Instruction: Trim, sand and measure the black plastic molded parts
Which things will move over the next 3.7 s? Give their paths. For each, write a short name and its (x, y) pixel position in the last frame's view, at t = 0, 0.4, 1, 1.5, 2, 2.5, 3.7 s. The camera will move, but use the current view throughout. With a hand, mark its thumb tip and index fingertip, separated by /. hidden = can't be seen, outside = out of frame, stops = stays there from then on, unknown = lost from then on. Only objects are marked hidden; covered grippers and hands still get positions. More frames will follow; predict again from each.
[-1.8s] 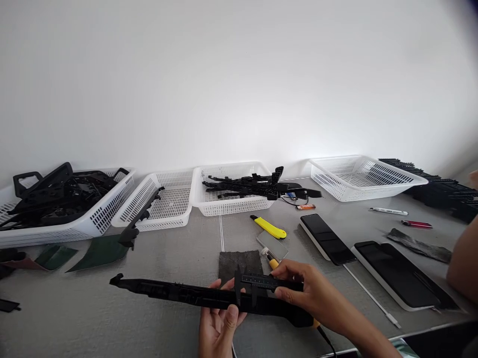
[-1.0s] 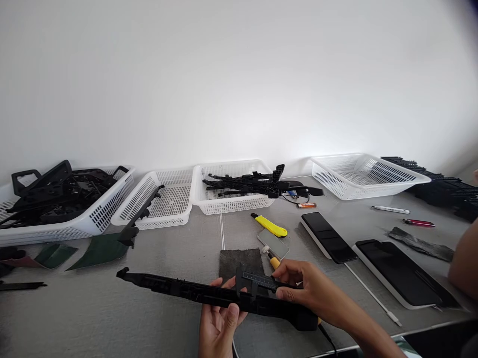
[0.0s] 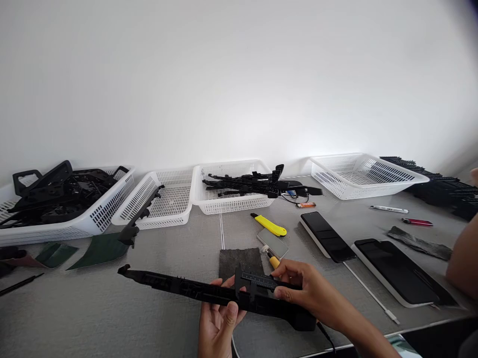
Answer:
long black plastic molded part: (217, 295) (217, 293) (204, 296) (197, 295) (196, 297) (198, 293) (199, 292)
black caliper: (265, 281) (267, 280) (248, 277) (219, 275) stops
left hand: (229, 296)/(219, 282) (232, 298)/(220, 280) (242, 305)/(226, 285) (248, 308)/(234, 280) stops
right hand: (270, 289)/(274, 283) (271, 287)/(274, 283) (249, 288)/(258, 289) (222, 283)/(234, 285) (221, 286)/(232, 290) (222, 285)/(232, 288) (221, 281)/(234, 286)

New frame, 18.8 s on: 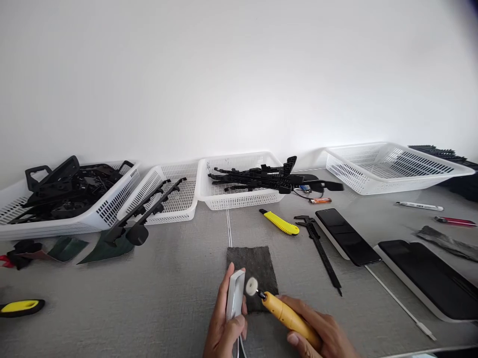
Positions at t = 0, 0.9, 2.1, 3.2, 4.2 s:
gray rectangular plate with white edges: (236, 301) (240, 312) (241, 312) (241, 319) (241, 320)
left hand: (237, 307)/(231, 268) (235, 296)/(240, 271) (234, 297)/(242, 272) (235, 299)/(244, 284) (235, 297)/(243, 283)

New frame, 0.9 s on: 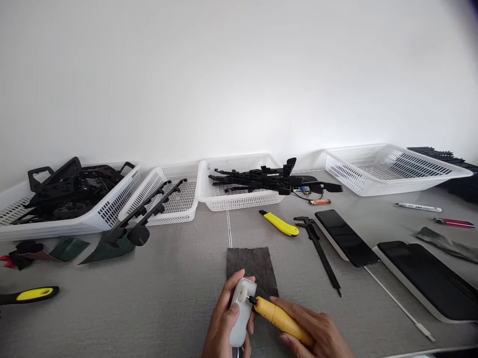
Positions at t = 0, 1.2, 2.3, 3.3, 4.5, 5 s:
left hand: (235, 297)/(240, 272) (234, 297)/(242, 273) (235, 299)/(244, 284) stops

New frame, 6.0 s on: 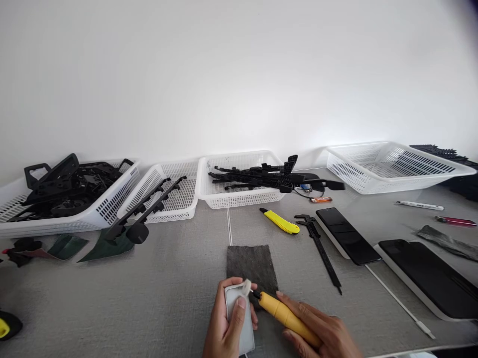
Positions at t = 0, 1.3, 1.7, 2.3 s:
yellow rotary polishing tool: (288, 317) (290, 334) hidden hidden
right hand: (285, 331)/(273, 294) (289, 351)/(272, 308) unknown

